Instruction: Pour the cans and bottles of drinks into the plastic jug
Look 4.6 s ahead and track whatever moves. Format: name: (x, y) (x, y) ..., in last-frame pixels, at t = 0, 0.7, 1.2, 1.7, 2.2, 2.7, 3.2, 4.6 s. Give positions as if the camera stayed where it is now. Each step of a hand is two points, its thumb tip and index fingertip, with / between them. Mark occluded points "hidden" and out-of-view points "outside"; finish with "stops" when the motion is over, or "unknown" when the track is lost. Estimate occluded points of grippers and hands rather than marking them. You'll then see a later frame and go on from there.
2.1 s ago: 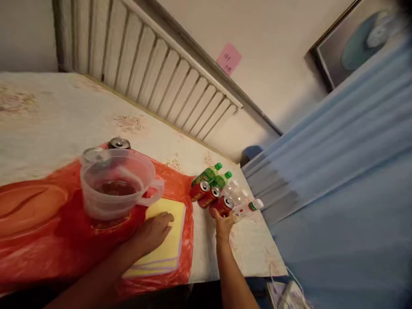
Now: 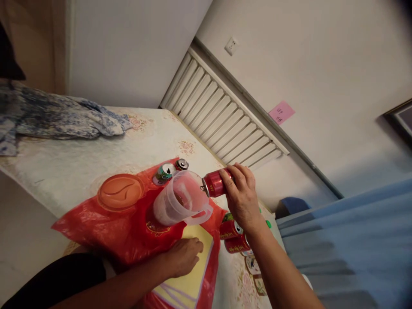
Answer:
red drink can: (217, 183) (210, 176) (201, 172) (193, 167) stops
red drink can: (236, 244) (236, 244) (236, 244) (236, 244) (236, 244) (245, 240) (246, 251) (217, 187)
right hand: (227, 184)/(219, 170) (204, 183)/(208, 177) unknown

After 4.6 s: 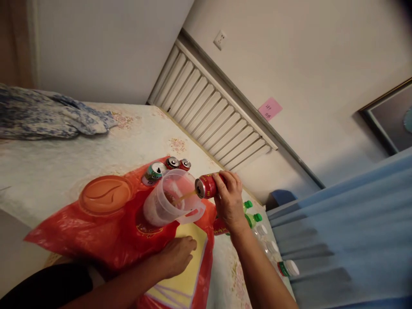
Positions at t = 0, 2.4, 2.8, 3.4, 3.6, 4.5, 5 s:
red drink can: (208, 185) hidden (178, 180) stops
red drink can: (220, 226) (220, 226) (220, 226) (226, 223) (226, 224) (229, 223) (221, 194)

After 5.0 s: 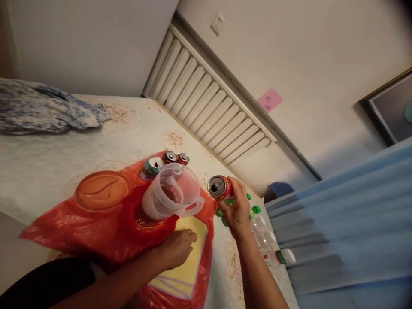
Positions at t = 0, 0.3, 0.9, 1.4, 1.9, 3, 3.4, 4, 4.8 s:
red drink can: (220, 187) (209, 182) (206, 178) (204, 179) (201, 180) (190, 174) stops
clear bottle with green neck band: (276, 257) (276, 257) (276, 257) (276, 257) (276, 257) (276, 257) (276, 257) (276, 257) (286, 267)
right hand: (220, 196)/(226, 178) (216, 186)/(214, 169) (215, 179)/(207, 167) (214, 179)/(204, 169) (211, 180)/(200, 171) unknown

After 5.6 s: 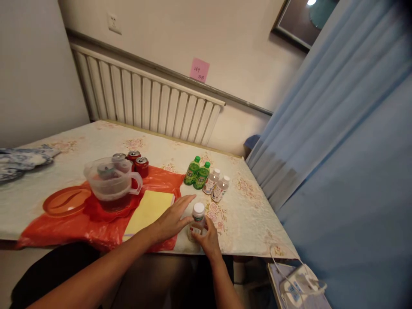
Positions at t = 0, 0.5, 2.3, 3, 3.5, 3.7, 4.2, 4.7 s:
clear bottle with green neck band: (198, 224) (189, 225) (154, 177) (142, 158) (131, 154) (132, 154) (148, 173) (156, 207)
white bottle cap: (199, 209) hidden (126, 222) (126, 225) (128, 226) (128, 226) (116, 220) (117, 208)
left hand: (190, 216)/(197, 197) (187, 216)/(198, 216) (138, 224)/(139, 216) (140, 228)/(138, 225) (141, 229)/(141, 222) (141, 231)/(141, 223) (132, 224)/(133, 219) (127, 213)/(132, 197)
right hand: (193, 232)/(200, 216) (190, 234)/(195, 217) (163, 183)/(161, 169) (155, 156)/(144, 149) (137, 151)/(129, 148) (139, 152)/(130, 148) (152, 181)/(152, 165) (160, 216)/(161, 197)

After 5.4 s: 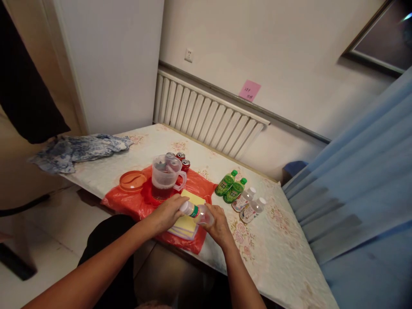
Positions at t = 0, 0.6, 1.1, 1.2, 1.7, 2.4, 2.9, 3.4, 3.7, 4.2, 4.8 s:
clear bottle with green neck band: (202, 215) (204, 210) (199, 175) (196, 170) (186, 167) stops
clear bottle with white printed label: (252, 210) (252, 210) (252, 210) (252, 210) (252, 210) (252, 210) (247, 209) (218, 221) (210, 220) (204, 182) (192, 163)
white bottle cap: (185, 207) (199, 197) (204, 165) (200, 160) (189, 159) stops
white bottle cap: (262, 202) (262, 202) (262, 202) (262, 202) (262, 202) (262, 202) (257, 200) (217, 210) (205, 209) (179, 207) (176, 210)
left hand: (181, 212)/(190, 200) (186, 210)/(190, 197) (185, 215)/(187, 216) (185, 215)/(187, 217) (184, 214)/(187, 216) (185, 213)/(187, 213) (187, 212)/(187, 213) (215, 214)/(225, 205) (208, 211)/(205, 207) (186, 207)/(183, 206) (182, 212)/(180, 211)
right hand: (201, 221)/(204, 204) (200, 220)/(205, 202) (195, 182)/(200, 172) (192, 178)/(198, 169) (181, 175)/(187, 168) (248, 211)/(257, 214) (243, 210)/(248, 210) (213, 229)/(217, 214) (207, 229)/(210, 214) (207, 189)/(207, 177) (201, 163)/(195, 157)

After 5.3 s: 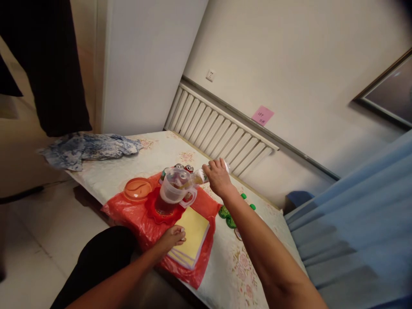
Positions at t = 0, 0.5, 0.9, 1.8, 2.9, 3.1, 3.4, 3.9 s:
clear bottle with white printed label: (207, 173) (205, 171) (203, 179) (207, 237) (210, 248) stops
white bottle cap: (182, 231) (182, 230) (183, 230) (201, 224) (206, 238) (206, 238) (206, 235) (205, 235)
left hand: (189, 232)/(183, 231) (189, 232)/(184, 231) (189, 231)/(184, 231) (199, 229)/(203, 217) (199, 240)/(210, 232) (203, 242)/(211, 233) (204, 238)/(208, 230) (202, 242)/(211, 226)
right hand: (210, 173)/(203, 168) (201, 170)/(198, 167) (206, 184)/(204, 173) (207, 249)/(209, 227) (208, 260)/(211, 237) (207, 263)/(210, 237) stops

